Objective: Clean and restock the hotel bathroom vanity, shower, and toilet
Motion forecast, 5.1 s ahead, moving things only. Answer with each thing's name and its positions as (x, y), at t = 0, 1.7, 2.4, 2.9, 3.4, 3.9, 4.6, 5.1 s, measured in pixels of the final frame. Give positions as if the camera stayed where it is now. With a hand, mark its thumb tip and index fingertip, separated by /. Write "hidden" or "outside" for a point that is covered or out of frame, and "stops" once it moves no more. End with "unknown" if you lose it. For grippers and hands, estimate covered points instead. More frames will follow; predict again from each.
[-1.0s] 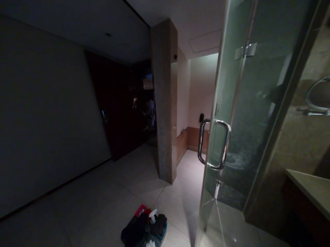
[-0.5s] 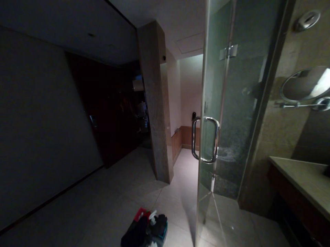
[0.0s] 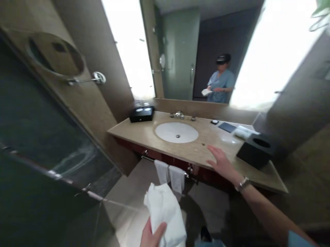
black tissue box: (256, 151) (226, 116) (229, 117) (228, 118) (228, 119) stops
right hand: (208, 162)/(205, 150) (224, 119)/(225, 113) (225, 118)/(226, 114) (228, 119)/(228, 115) (231, 116)/(230, 116) stops

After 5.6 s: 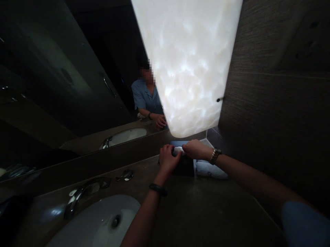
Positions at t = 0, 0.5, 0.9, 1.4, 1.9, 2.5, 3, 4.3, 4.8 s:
white tissue sheet: (178, 150) (178, 150) (178, 152) (181, 150) (175, 149) (171, 151) (173, 149) (253, 230) outside
left hand: (178, 152)/(175, 148) (172, 153)/(173, 153) (173, 153)/(175, 152) (175, 149)/(176, 147) (169, 145)/(168, 143) (163, 151)/(162, 149) (163, 154)/(162, 149) (192, 214)/(186, 196) outside
right hand: (186, 152)/(186, 151) (180, 148)/(178, 146) (178, 147)/(177, 147) (180, 143)/(179, 144) (188, 148)/(186, 149) (180, 150)/(179, 149) (181, 149)/(182, 149) unknown

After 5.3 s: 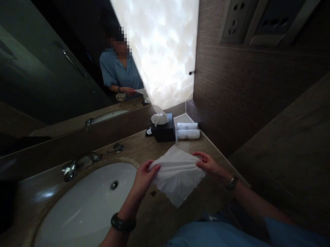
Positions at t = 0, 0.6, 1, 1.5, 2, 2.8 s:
white tissue sheet: (177, 173) (161, 179) (177, 172) (193, 100) (161, 119) (161, 121)
left hand: (163, 165)/(157, 165) (152, 156)/(146, 146) (178, 167)/(180, 171) (168, 123)/(166, 125) (150, 123)/(147, 118) (147, 124)/(148, 122)
right hand: (196, 163)/(193, 155) (164, 171)/(166, 176) (173, 163)/(176, 159) (194, 108)/(198, 111) (160, 127)/(157, 126) (180, 121)/(180, 121)

